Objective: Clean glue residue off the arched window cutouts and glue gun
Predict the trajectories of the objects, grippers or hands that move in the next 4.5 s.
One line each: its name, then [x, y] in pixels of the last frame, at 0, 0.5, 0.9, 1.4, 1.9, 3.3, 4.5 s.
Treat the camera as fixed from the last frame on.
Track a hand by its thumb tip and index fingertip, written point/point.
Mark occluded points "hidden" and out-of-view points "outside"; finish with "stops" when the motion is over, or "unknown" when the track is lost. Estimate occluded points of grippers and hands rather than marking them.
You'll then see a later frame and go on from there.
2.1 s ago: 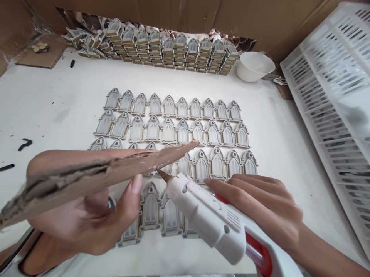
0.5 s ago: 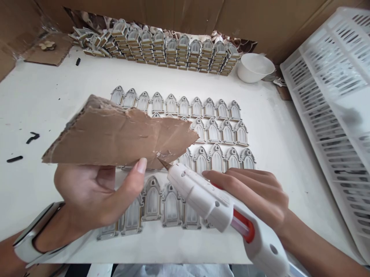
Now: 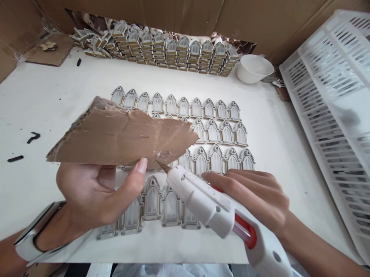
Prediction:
torn brown cardboard piece: [124, 138] [124, 139] [128, 141] [129, 141] [130, 140] [134, 132] [138, 126]
white hot glue gun: [224, 214] [218, 220] [224, 213] [223, 211] [223, 208] [220, 203] [219, 195]
left hand: [144, 160]/[142, 151] [144, 160]/[142, 148] [143, 160]/[144, 147] [144, 159]/[146, 149] [145, 160]/[141, 140] [146, 160]/[143, 146] [151, 157]/[138, 139]

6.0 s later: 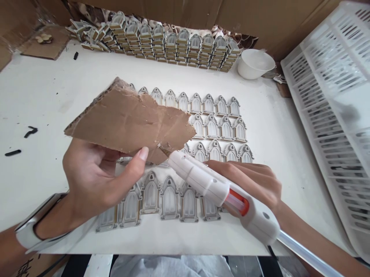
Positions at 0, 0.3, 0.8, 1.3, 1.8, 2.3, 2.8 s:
torn brown cardboard piece: [132, 123] [131, 124] [131, 124] [131, 124] [133, 124] [138, 123] [140, 121]
left hand: [144, 152]/[136, 146] [145, 151]/[137, 144] [145, 153]/[139, 146] [144, 154]/[139, 143] [149, 153]/[142, 153] [149, 152]/[139, 151] [151, 152]/[134, 145]

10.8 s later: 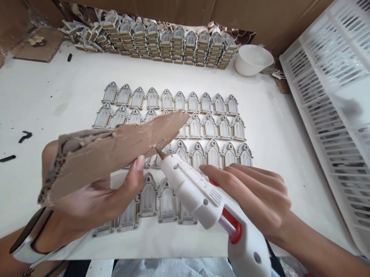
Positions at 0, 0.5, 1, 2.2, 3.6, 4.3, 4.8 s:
right hand: [219, 177]/[205, 179] [210, 183]/[203, 177] stops

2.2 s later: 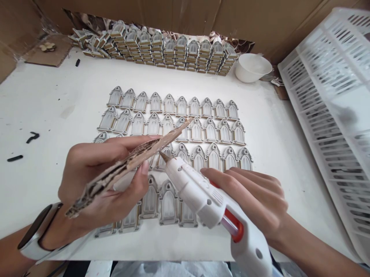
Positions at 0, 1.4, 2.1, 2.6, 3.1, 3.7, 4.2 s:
torn brown cardboard piece: [127, 165] [128, 164] [127, 164] [127, 164] [119, 151] [120, 138] [125, 119]
left hand: [147, 164]/[137, 181] [144, 165]/[135, 182] [143, 166]/[138, 180] [149, 169]/[138, 181] [138, 163]/[101, 121] [147, 159]/[144, 150] [139, 144]/[123, 118]

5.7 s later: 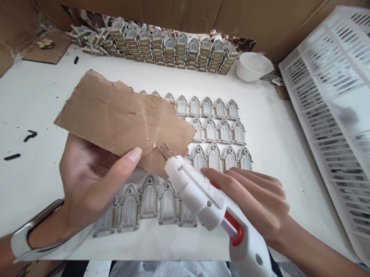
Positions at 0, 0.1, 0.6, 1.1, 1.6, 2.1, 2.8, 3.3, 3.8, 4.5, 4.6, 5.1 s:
left hand: [143, 153]/[115, 115] [143, 154]/[114, 114] [144, 157]/[117, 112] [144, 155]/[115, 110] [145, 157]/[115, 107] [146, 157]/[115, 105] [144, 155]/[117, 109] [142, 154]/[117, 112] [142, 153]/[121, 117] stops
right hand: [224, 181]/[206, 179] [223, 181]/[205, 179] [223, 181]/[206, 179] [224, 181]/[205, 181] [219, 182]/[205, 179] [223, 181]/[205, 180] [216, 180]/[205, 179] [216, 182]/[206, 180] [219, 180]/[205, 180] stops

